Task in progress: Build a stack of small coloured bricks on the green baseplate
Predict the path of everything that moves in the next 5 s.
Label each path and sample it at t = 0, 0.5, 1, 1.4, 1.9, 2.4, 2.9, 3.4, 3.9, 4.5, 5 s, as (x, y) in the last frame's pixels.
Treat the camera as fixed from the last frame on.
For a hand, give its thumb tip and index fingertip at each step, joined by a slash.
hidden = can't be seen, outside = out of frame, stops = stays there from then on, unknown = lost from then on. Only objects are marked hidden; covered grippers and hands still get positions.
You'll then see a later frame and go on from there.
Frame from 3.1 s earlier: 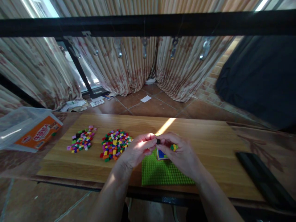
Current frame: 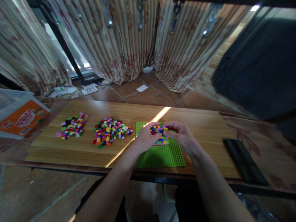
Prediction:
small white brick: hidden hidden hidden hidden hidden hidden (132, 124) (152, 128) (158, 130) (159, 130) hidden
left hand: (162, 134)/(161, 127) (160, 131)/(159, 125) (128, 124)/(131, 119) (121, 131)/(126, 128) (120, 134)/(125, 131) (121, 131)/(126, 129) (131, 126)/(134, 126) (152, 128)/(158, 128) (156, 132)/(159, 131) stops
right hand: (163, 132)/(163, 127) (164, 131)/(163, 126) (173, 120)/(173, 121) (169, 122)/(170, 122) (168, 122)/(168, 123) stops

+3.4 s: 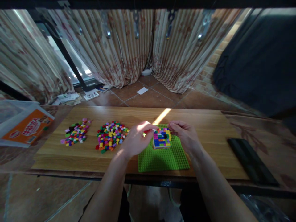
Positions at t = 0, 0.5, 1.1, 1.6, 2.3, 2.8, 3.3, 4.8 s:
small white brick: (154, 131) (160, 133) (161, 133) hidden hidden hidden hidden hidden
left hand: (153, 131)/(160, 130) (158, 135)/(161, 134) (160, 133)/(162, 134) (160, 134)/(162, 135) (160, 133)/(160, 130) (161, 132)/(160, 130) (159, 133)/(160, 130) (122, 132)/(127, 129)
right hand: (170, 123)/(169, 125) (169, 124)/(168, 125) (169, 124)/(168, 125) (169, 124)/(168, 126) (163, 129)/(162, 125) (162, 132)/(160, 126) (161, 131)/(160, 127) (169, 123)/(169, 122)

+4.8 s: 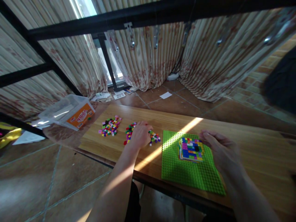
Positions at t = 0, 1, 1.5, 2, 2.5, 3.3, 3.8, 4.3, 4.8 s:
small light green brick: hidden (191, 137) (208, 134) (204, 135) (192, 142) (188, 142) (189, 141) (188, 139) hidden
left hand: (148, 133)/(153, 131) (198, 141)/(193, 139) (188, 134)/(186, 130) (181, 129)/(179, 130) (185, 134)/(183, 136) (188, 141)/(184, 138) (192, 143)/(187, 139) (192, 143)/(186, 139) (176, 128)/(179, 126)
right hand: (203, 133)/(202, 133) (194, 137)/(193, 137) (210, 132)/(208, 131) (202, 139)/(199, 133) (195, 143)/(188, 140) (191, 142)/(186, 138) (190, 140)/(186, 136) (190, 140)/(185, 137) (197, 134)/(193, 132)

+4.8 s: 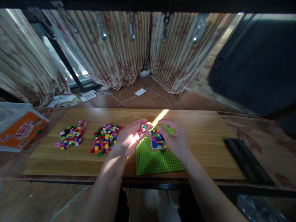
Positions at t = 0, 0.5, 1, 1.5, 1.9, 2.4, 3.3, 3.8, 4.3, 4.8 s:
small pink brick: hidden (146, 130) (150, 130) (153, 129) (163, 133) (159, 137) (158, 138) (159, 137) hidden hidden
small dark green brick: (144, 128) hidden hidden hidden hidden hidden hidden hidden (156, 133) (163, 134)
left hand: (142, 124)/(145, 121) (146, 126)/(151, 123) (152, 129)/(149, 135) (151, 132)/(145, 136) (144, 127)/(139, 133) (148, 127)/(142, 133) (149, 129)/(143, 135) (155, 131)/(150, 136) (158, 135)/(157, 139) (152, 129)/(150, 135)
right hand: (160, 126)/(157, 124) (151, 132)/(150, 127) (154, 131)/(148, 127) (158, 129)/(155, 130) (164, 133)/(163, 133) (161, 137)/(159, 138) (159, 137)/(162, 132) (169, 125)/(166, 124) (157, 134)/(154, 133) (164, 138)/(163, 138)

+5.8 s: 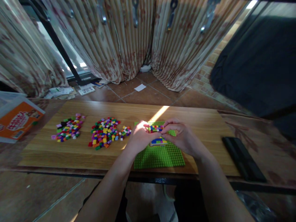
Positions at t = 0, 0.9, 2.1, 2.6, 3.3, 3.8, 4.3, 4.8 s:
small orange brick: hidden hidden (152, 128) (158, 130) (157, 132) (158, 130) (158, 130) hidden
left hand: (160, 135)/(153, 130) (142, 113)/(146, 119) (152, 127)/(150, 133) (146, 124)/(146, 125) (147, 126)/(148, 125) (147, 125)/(148, 125) (147, 126)/(148, 125) (150, 125)/(151, 126)
right hand: (162, 134)/(161, 135) (169, 123)/(166, 123) (155, 128)/(153, 129) (160, 131)/(157, 132) (159, 132)/(157, 134) (160, 128)/(160, 125) (158, 131)/(159, 127) (160, 127)/(158, 125)

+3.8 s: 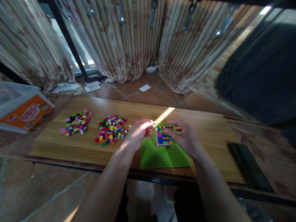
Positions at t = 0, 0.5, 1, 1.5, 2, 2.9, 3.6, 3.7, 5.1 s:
small white brick: hidden hidden (156, 125) (161, 126) (167, 130) (164, 135) (163, 133) (165, 132) (165, 130)
small red brick: hidden hidden (150, 133) hidden hidden hidden (150, 129) (152, 128) (154, 128)
left hand: (154, 125)/(155, 125) (154, 126)/(155, 125) (157, 125)/(158, 126) (161, 126)/(158, 132) (158, 125)/(156, 132) (158, 128)/(157, 132) (162, 131)/(158, 133) (164, 132)/(159, 131) (165, 131)/(160, 128)
right hand: (166, 129)/(166, 126) (165, 131)/(165, 127) (167, 128)/(165, 125) (163, 129)/(158, 127) (169, 130)/(167, 131) (165, 135)/(165, 137) (164, 134)/(166, 136) (164, 133)/(166, 135) (167, 132)/(166, 130)

